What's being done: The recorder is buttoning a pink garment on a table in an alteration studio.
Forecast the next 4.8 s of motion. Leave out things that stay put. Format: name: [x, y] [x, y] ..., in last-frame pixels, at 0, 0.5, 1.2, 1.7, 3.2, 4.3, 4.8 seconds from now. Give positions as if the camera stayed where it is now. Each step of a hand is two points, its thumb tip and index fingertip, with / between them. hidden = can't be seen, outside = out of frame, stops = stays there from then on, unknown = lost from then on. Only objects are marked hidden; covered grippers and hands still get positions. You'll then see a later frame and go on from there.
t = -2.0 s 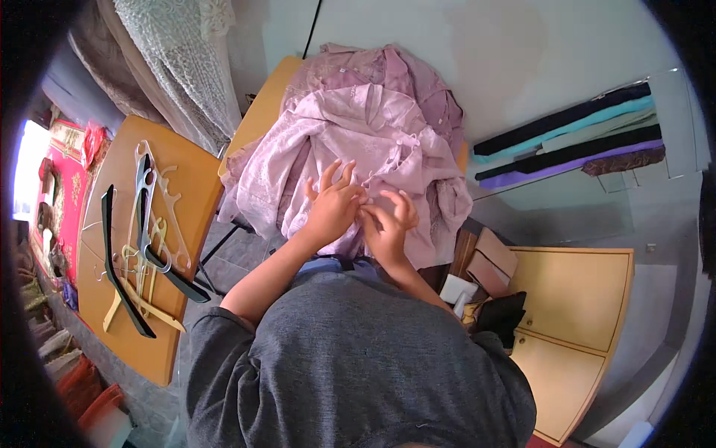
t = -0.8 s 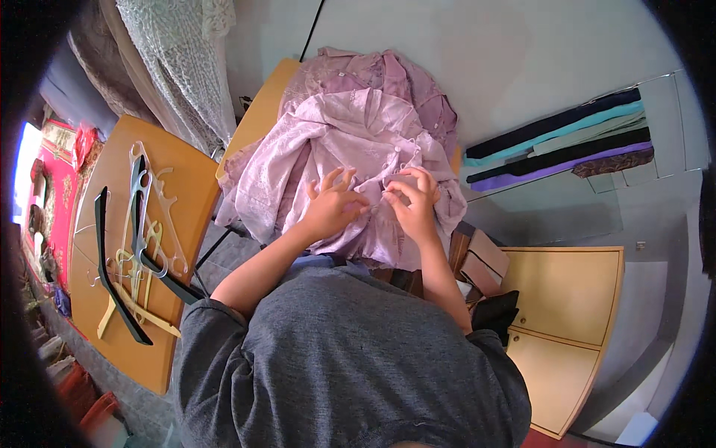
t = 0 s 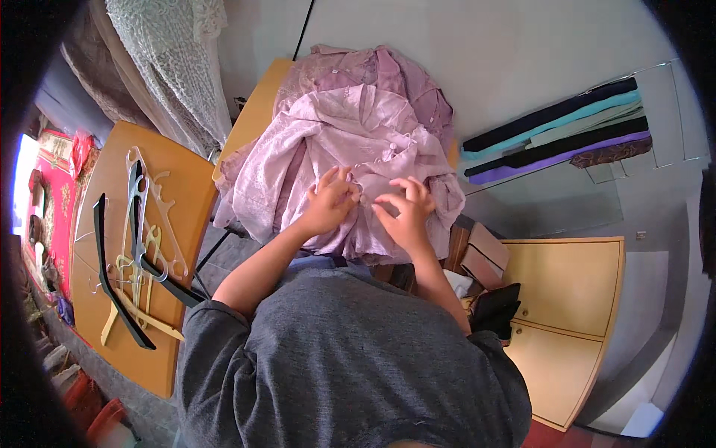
right hand: [376, 209]/[381, 202] [363, 204]/[368, 202] [361, 208]/[364, 198] [365, 201]/[367, 196] [375, 201]/[379, 193] [358, 209]/[361, 203] [356, 203]/[361, 197]

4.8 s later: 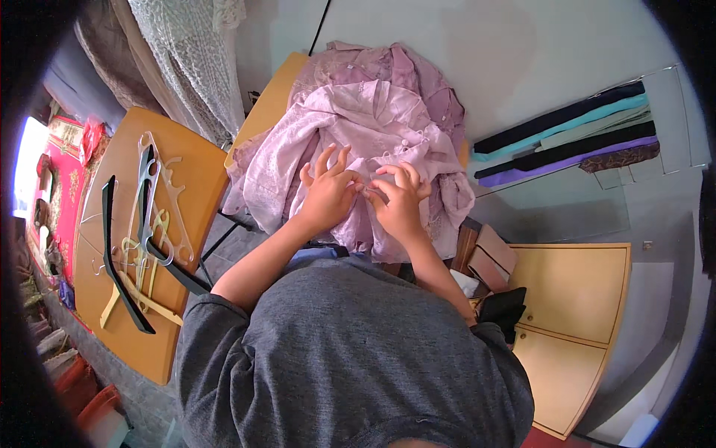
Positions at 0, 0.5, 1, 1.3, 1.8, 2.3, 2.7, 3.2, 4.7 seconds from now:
light pink satin blouse: [362, 158] [366, 156] [366, 161] [371, 164] [365, 162] [356, 189] [398, 241] [400, 280] [379, 341]
left hand: [356, 188]/[356, 185] [362, 193]/[363, 189] [328, 188]/[330, 181] [315, 127]/[303, 102] [324, 102]/[325, 98] [303, 132]/[297, 137] [318, 190]/[314, 178] [292, 224]/[298, 209] [261, 312]/[268, 293]
right hand: [367, 195]/[372, 189] [372, 190]/[375, 184] [406, 183]/[413, 172] [433, 171]/[450, 158] [430, 150]/[435, 146] [427, 162]/[426, 155] [497, 218]/[500, 210] [496, 240]/[501, 236] [451, 306]/[463, 299]

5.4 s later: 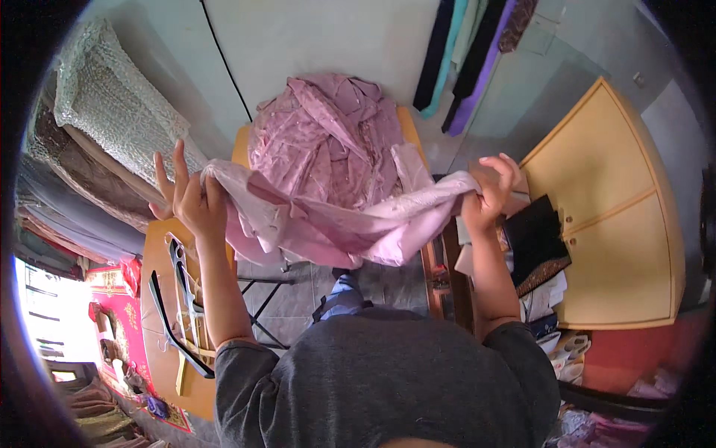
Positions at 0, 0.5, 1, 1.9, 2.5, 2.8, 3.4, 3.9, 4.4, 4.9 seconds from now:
light pink satin blouse: [336, 226] [318, 169] [333, 171] [335, 157] [324, 164] [327, 154] [336, 166] [337, 160] [311, 145] [303, 178]
left hand: [206, 170]/[207, 178] [254, 105]/[239, 92] [332, 132]/[332, 134] [326, 103]/[324, 103] [296, 128]/[291, 127] [315, 127]/[306, 108] [337, 154]/[327, 137] [339, 120]/[333, 112] [250, 122]/[244, 128] [276, 156]/[266, 138]
right hand: [464, 179]/[468, 176] [363, 90]/[377, 68] [353, 169]/[359, 155] [386, 152]/[388, 150] [395, 167]/[408, 155] [408, 132]/[416, 114] [396, 150]/[406, 140] [424, 191]/[433, 191] [426, 138]/[426, 129] [307, 160]/[306, 141]

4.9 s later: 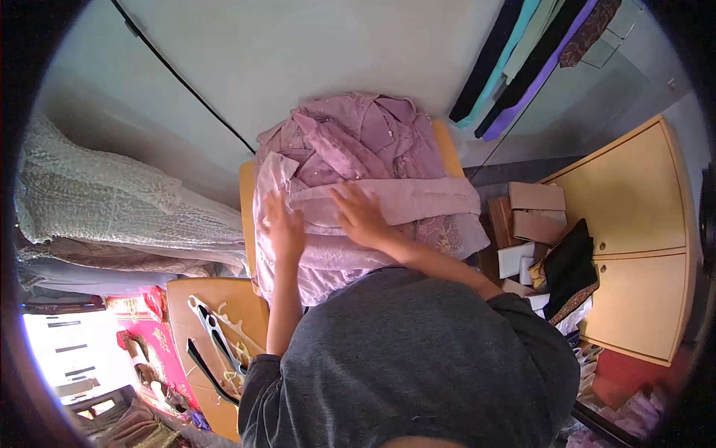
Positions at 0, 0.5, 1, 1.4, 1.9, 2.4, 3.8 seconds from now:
light pink satin blouse: [336, 237] [350, 225] [352, 222] [346, 229] [322, 240] [359, 222] [344, 244]
right hand: [338, 215]/[332, 189] [428, 211]/[430, 192] [450, 198]/[453, 181] [460, 199]/[469, 188] [377, 211]/[370, 189] [460, 118]/[470, 99] [344, 176]/[342, 166]

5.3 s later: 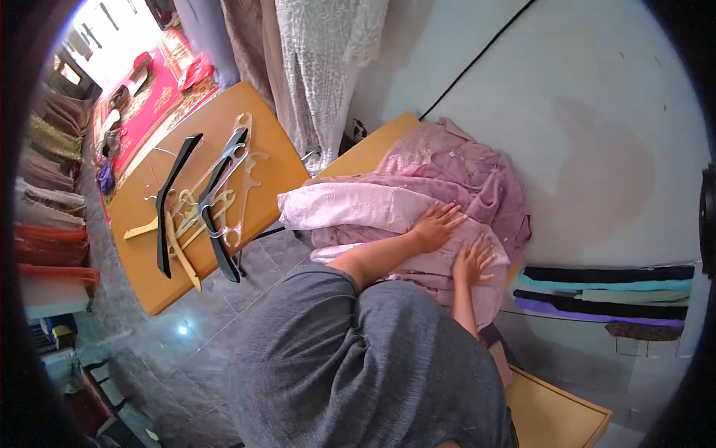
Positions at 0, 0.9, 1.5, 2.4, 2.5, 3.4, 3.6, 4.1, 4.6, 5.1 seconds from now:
light pink satin blouse: [397, 230] [400, 244] [427, 256] [434, 254] [430, 248] [464, 261] [454, 237] [434, 238] [440, 243] [438, 233]
left hand: [453, 236]/[466, 216] [317, 203]/[304, 185] [432, 253]/[447, 230] [447, 167]/[449, 162] [433, 151]/[433, 146] [457, 146]/[469, 140] [470, 95]/[473, 86] [474, 214]/[472, 206] [480, 175]/[481, 166] [395, 271]/[413, 250]
right hand: [465, 242]/[482, 235] [470, 245]/[486, 237] [437, 280]/[452, 265] [489, 291]/[502, 291] [491, 276]/[506, 275] [561, 299]/[566, 297] [582, 226]/[591, 224] [456, 254]/[476, 251] [431, 303]/[445, 293] [414, 286]/[434, 275]

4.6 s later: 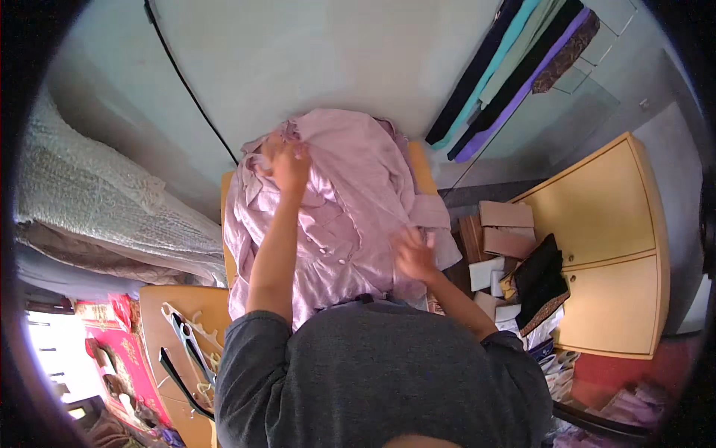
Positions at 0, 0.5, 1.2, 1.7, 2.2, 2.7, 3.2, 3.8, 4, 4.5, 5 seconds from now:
light pink satin blouse: [341, 218] [333, 214] [324, 222] [322, 225] [326, 226] [331, 226] [333, 234] [335, 239] [335, 245] [330, 243] [325, 243]
left hand: [302, 148]/[297, 142] [341, 272]/[333, 246] [309, 250]/[294, 226] [299, 246]/[279, 227] [294, 242]/[277, 225] [307, 265]/[290, 249] [334, 300]/[318, 276] [317, 303]/[296, 294] [302, 308]/[298, 303] [348, 302]/[327, 284] [298, 322]/[274, 309]
right hand: [395, 254]/[395, 236] [368, 261]/[370, 238] [364, 202]/[371, 178] [357, 135]/[373, 117] [382, 188]/[389, 166] [392, 236]/[396, 217] [409, 276]/[396, 262] [411, 270]/[413, 264] [427, 267]/[428, 264] [375, 292]/[369, 273] [427, 273]/[432, 233]

